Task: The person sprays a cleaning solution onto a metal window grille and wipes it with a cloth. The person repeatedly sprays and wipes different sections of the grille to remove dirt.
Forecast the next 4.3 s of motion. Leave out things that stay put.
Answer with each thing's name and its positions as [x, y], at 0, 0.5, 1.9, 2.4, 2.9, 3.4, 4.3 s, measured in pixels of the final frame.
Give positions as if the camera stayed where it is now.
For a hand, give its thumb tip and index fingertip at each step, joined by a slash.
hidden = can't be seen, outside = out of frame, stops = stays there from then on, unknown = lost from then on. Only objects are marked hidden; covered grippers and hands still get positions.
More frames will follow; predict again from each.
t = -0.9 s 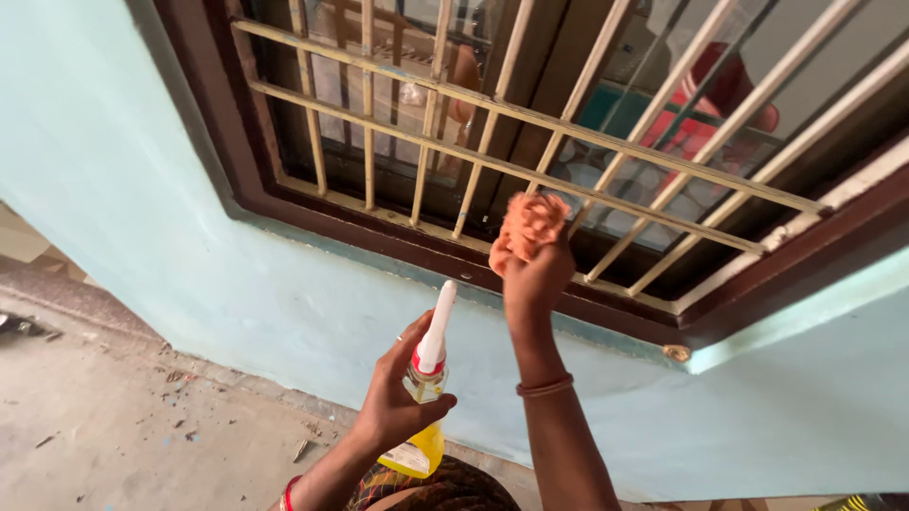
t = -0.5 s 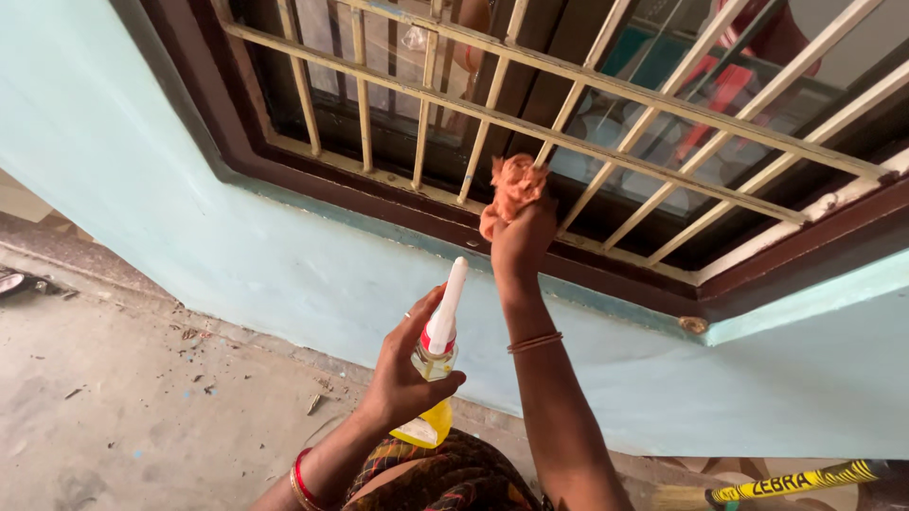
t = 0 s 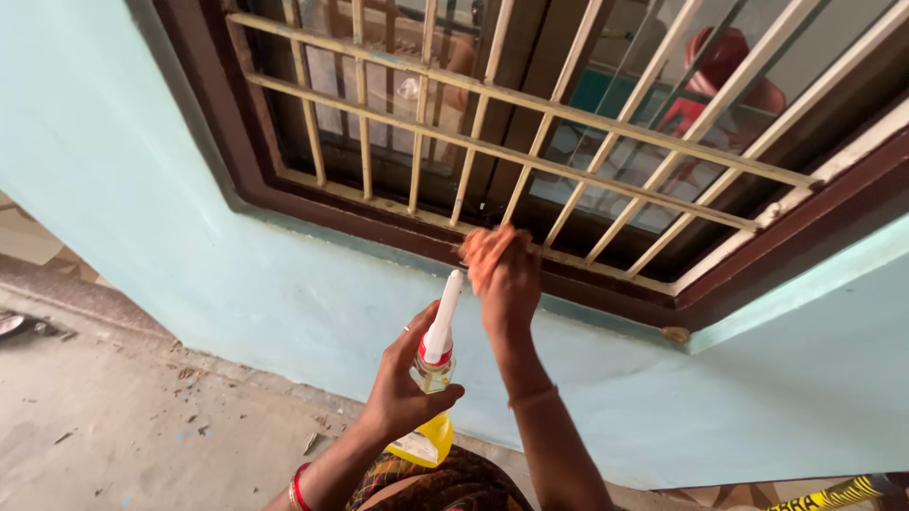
spray bottle of yellow cleaner: [430, 375] [443, 376] [455, 380] [463, 377] [462, 377] [463, 375] [441, 382]
orange cloth: [493, 251] [658, 250] [678, 266] [650, 279] [669, 253] [628, 258] [619, 222]
left hand: [459, 393]/[442, 302] [469, 397]/[462, 307] [481, 402]/[476, 309] [487, 400]/[484, 308] [486, 398]/[482, 307] [486, 398]/[482, 306] [469, 401]/[459, 308]
right hand: [480, 262]/[495, 232] [652, 239]/[660, 224] [664, 263]/[671, 251] [631, 283]/[627, 270] [672, 254]/[690, 234] [617, 258]/[630, 242] [619, 215]/[626, 203]

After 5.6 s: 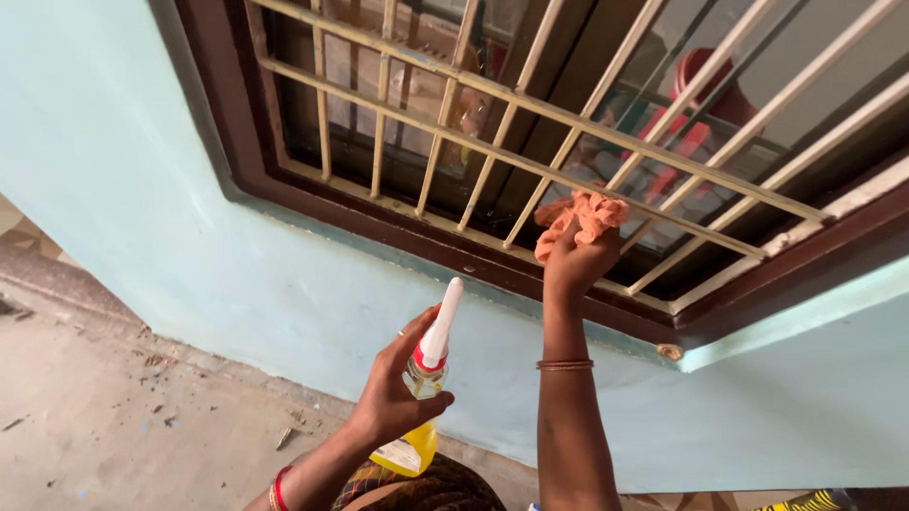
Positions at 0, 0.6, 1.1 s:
orange cloth: [579, 220] [549, 243] [539, 237]
right hand: [563, 220]/[574, 207] [544, 249]/[557, 239] [531, 238]/[557, 222]

